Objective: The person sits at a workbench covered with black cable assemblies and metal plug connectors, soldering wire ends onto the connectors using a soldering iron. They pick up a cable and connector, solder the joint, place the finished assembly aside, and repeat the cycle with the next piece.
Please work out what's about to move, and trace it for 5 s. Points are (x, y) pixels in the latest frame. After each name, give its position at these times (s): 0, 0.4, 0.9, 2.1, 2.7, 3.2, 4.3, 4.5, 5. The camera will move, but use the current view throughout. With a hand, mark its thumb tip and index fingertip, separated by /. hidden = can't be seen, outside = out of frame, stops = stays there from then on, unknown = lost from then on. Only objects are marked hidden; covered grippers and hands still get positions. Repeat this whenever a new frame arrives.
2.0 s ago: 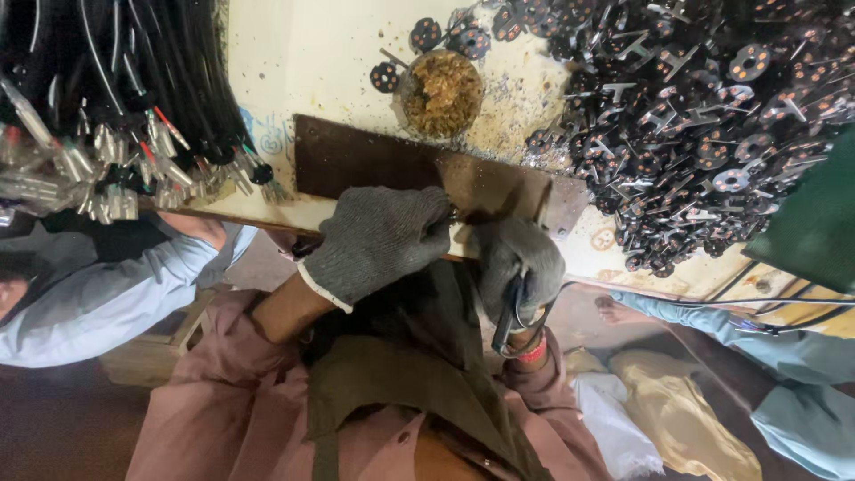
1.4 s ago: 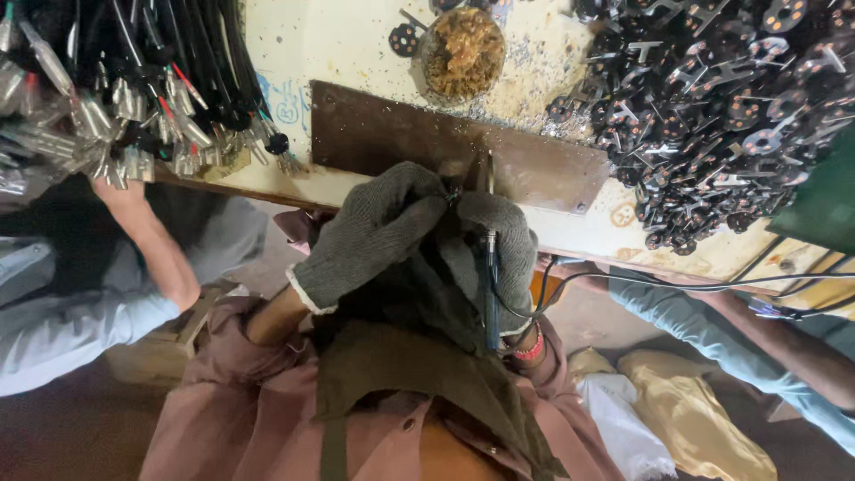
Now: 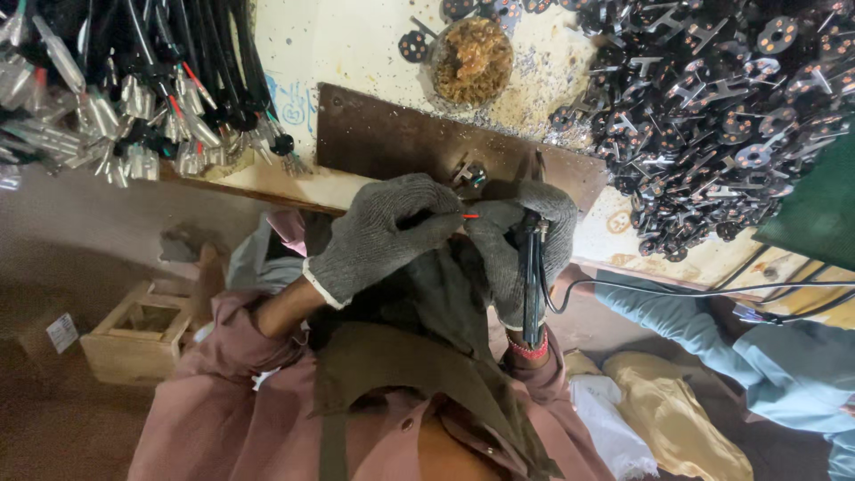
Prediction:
blue-handled soldering iron: (534, 254) (556, 245) (543, 244) (506, 240) (509, 241) (515, 238) (502, 269) (505, 266) (515, 268)
black cable with round connector attached: (407, 220) (356, 108) (375, 111) (404, 217) (418, 199) (402, 204) (397, 205) stops
left hand: (453, 225)/(452, 208) (400, 112)/(390, 93) (416, 129)/(404, 116) (445, 219)/(442, 205) (463, 214)/(464, 196) (461, 190)/(453, 183) (463, 204)/(461, 182) stops
right hand: (471, 222)/(497, 203) (511, 213)/(561, 202) (505, 197)/(522, 190) (475, 209)/(489, 189) (488, 205)/(499, 184) (471, 209)/(501, 182) (472, 254)/(492, 239) (480, 255)/(498, 237) (481, 251)/(501, 236)

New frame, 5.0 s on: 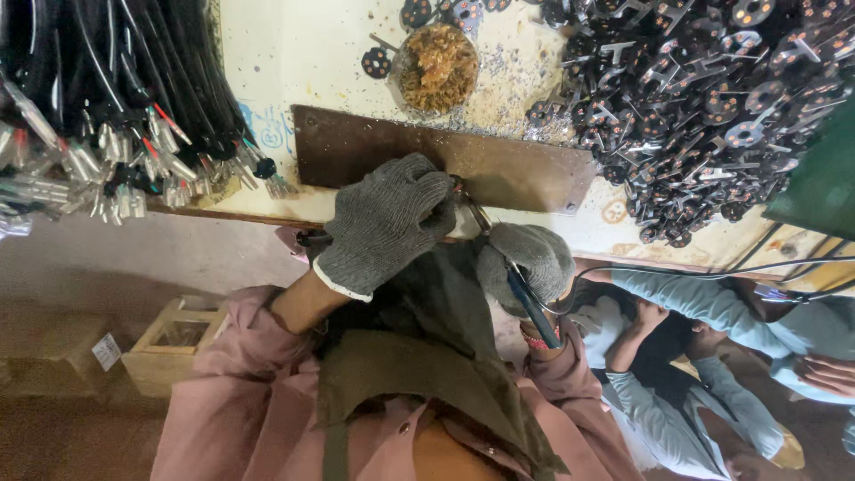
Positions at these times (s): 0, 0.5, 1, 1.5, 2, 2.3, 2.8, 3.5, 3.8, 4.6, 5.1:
blue-handled soldering iron: (509, 267) (506, 263) (511, 262) (507, 260) (505, 256) (506, 256) (508, 261) (578, 228) (560, 238) (479, 235) (533, 246)
black cable with round connector attached: (381, 216) (381, 210) (378, 209) (376, 214) (379, 212) (377, 209) (376, 216) (345, 207) (345, 207) (347, 210) (385, 218)
left hand: (450, 202)/(443, 193) (452, 207)/(450, 184) (451, 206)/(451, 182) (450, 207)/(446, 186) (457, 212)/(450, 185) (455, 207)/(449, 185) (447, 205)/(448, 188) (405, 182)/(398, 176) (406, 183)/(397, 176) (410, 187)/(398, 183) (453, 203)/(453, 194)
right hand: (475, 253)/(492, 236) (473, 252)/(491, 234) (479, 245)/(495, 231) (476, 240)/(492, 226) (475, 245)/(492, 229) (478, 245)/(493, 229) (477, 253)/(488, 234) (544, 162)/(560, 160) (526, 173)/(548, 164) (486, 216)/(476, 178) (504, 217)/(509, 207)

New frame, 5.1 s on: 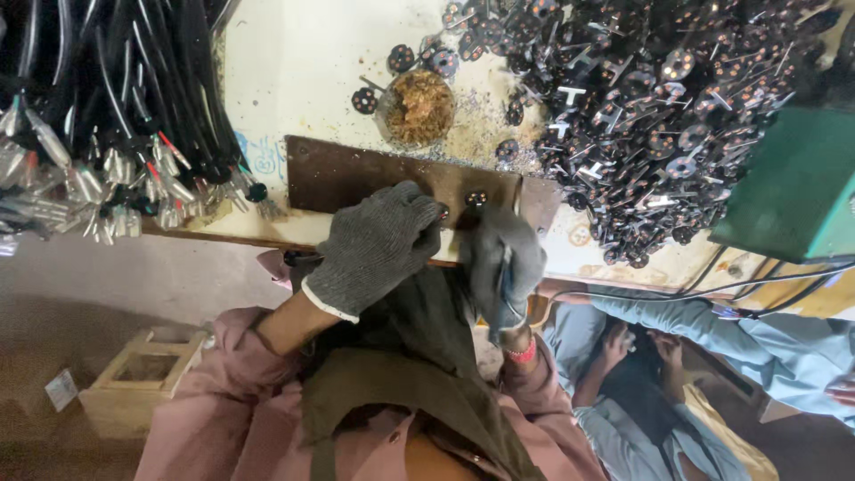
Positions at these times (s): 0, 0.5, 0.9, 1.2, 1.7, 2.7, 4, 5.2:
blue-handled soldering iron: (505, 267) (525, 262) (539, 277) (554, 294) (511, 294) (498, 273) (502, 282) (513, 271)
black cable with round connector attached: (367, 240) (352, 261) hidden hidden hidden hidden hidden hidden
black cable with red and green wires: hidden hidden hidden hidden (164, 46) (371, 248) stops
left hand: (431, 226)/(431, 218) (358, 269)/(366, 241) (514, 275)/(522, 226) (395, 189)/(411, 185) (208, 71)/outside (393, 248)/(398, 235) (395, 246)/(392, 227) (415, 243)/(407, 232)
right hand: (478, 240)/(482, 231) (499, 205)/(519, 204) (502, 173)/(528, 154) (510, 246)/(534, 223) (495, 257)/(501, 251) (469, 243)/(490, 228) (443, 254)/(493, 235) (468, 237)/(510, 224)

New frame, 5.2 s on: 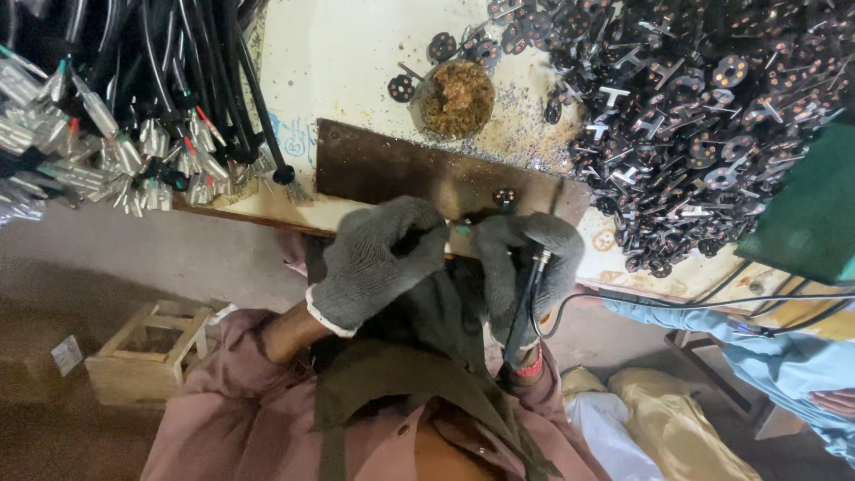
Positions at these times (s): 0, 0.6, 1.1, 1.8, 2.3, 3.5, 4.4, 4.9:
blue-handled soldering iron: (537, 274) (535, 249) (514, 280) (492, 284) (498, 279) (499, 277) (514, 274) (535, 287)
black cable with red and green wires: (401, 240) (369, 187) (371, 225) (369, 220) (370, 228) (367, 224) (372, 219) (354, 234)
round black connector with metal pin: (504, 198) (500, 196) (462, 195) (462, 190) (463, 198) (463, 194) (463, 193) (441, 212)
left hand: (441, 239)/(434, 227) (409, 176)/(396, 176) (447, 212)/(442, 201) (454, 214)/(450, 201) (453, 223)/(458, 196) (450, 214)/(452, 203) (458, 211)/(449, 204) (435, 218)/(424, 213)
right hand: (493, 235)/(537, 226) (506, 212)/(531, 209) (489, 267)/(499, 239) (473, 255)/(485, 246) (472, 263)/(488, 248) (476, 255)/(493, 245) (493, 244)/(507, 235) (507, 254)/(513, 252)

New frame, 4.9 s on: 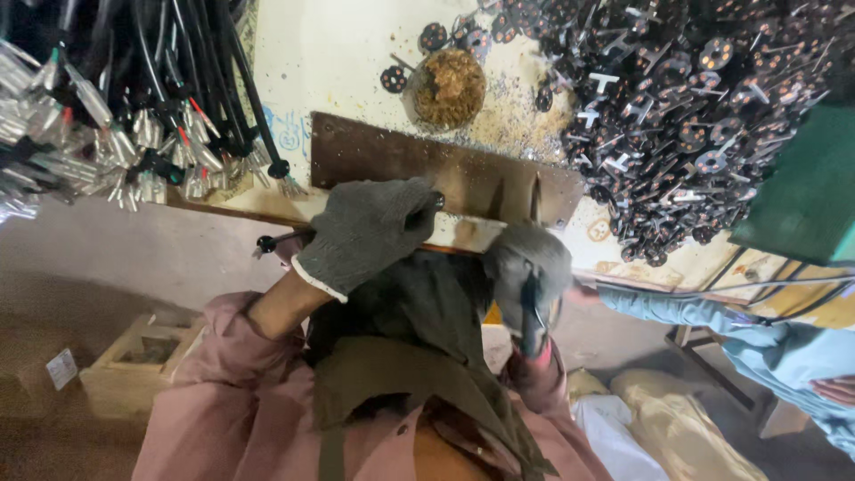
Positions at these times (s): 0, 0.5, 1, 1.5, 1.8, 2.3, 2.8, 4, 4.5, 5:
blue-handled soldering iron: (532, 274) (542, 280) (465, 282) (514, 266) (519, 256) (514, 255) (542, 245) (502, 241) (527, 255) (492, 273)
black cable with red and green wires: (350, 224) (363, 221) (382, 226) (388, 226) (389, 239) (399, 230) (374, 97) (389, 219) stops
round black connector with metal pin: (437, 200) (453, 200) (456, 199) (452, 197) (449, 200) (457, 193) (414, 25) (460, 186) stops
left hand: (431, 207)/(420, 202) (449, 210)/(441, 205) (451, 205)/(434, 197) (452, 221)/(436, 200) (437, 235)/(443, 215) (453, 225)/(449, 214) (424, 68)/(419, 63) (449, 201)/(447, 185) stops
right hand: (503, 242)/(509, 239) (516, 235)/(515, 234) (455, 244)/(460, 233) (465, 241)/(506, 222) (462, 243)/(504, 217) (472, 238)/(515, 219) (505, 212)/(548, 208) (472, 214)/(485, 188) (491, 242)/(496, 227) (478, 254)/(487, 236)

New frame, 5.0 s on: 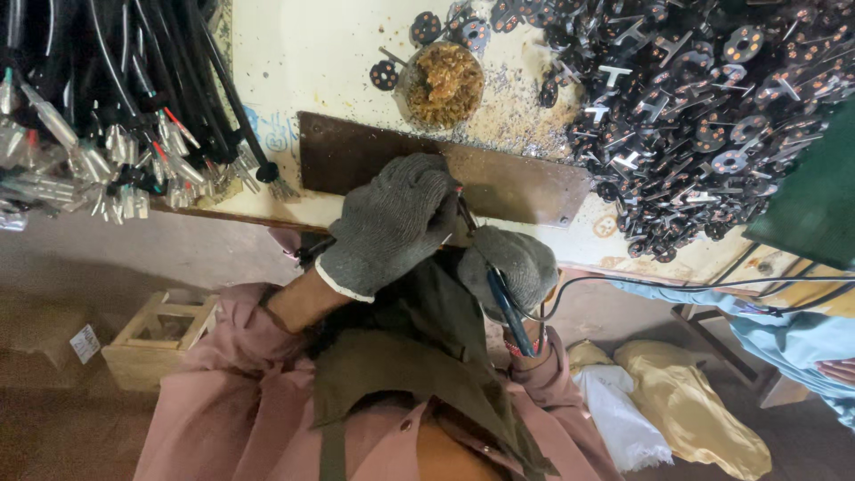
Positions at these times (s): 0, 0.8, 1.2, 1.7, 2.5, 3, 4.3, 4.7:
blue-handled soldering iron: (492, 274) (499, 268) (499, 272) (499, 265) (534, 263) (564, 189) (562, 271) (506, 237)
black cable with red and green wires: (378, 224) (381, 223) (382, 220) (379, 220) (382, 215) (349, 222) (367, 227) (382, 220)
round black connector with metal pin: (456, 191) (456, 190) (455, 191) (454, 189) (455, 188) (422, 181) (456, 196) (454, 199)
left hand: (450, 204)/(444, 184) (448, 212)/(448, 189) (449, 216)/(448, 189) (446, 208)/(446, 192) (450, 208)/(449, 189) (413, 199)/(405, 189) (444, 215)/(444, 203) (411, 224)/(405, 191)
right hand: (477, 254)/(487, 236) (475, 251)/(489, 235) (477, 254)/(489, 240) (477, 246)/(489, 237) (512, 244)/(531, 228) (534, 140)/(555, 128) (528, 213)/(542, 197) (473, 200)/(505, 193)

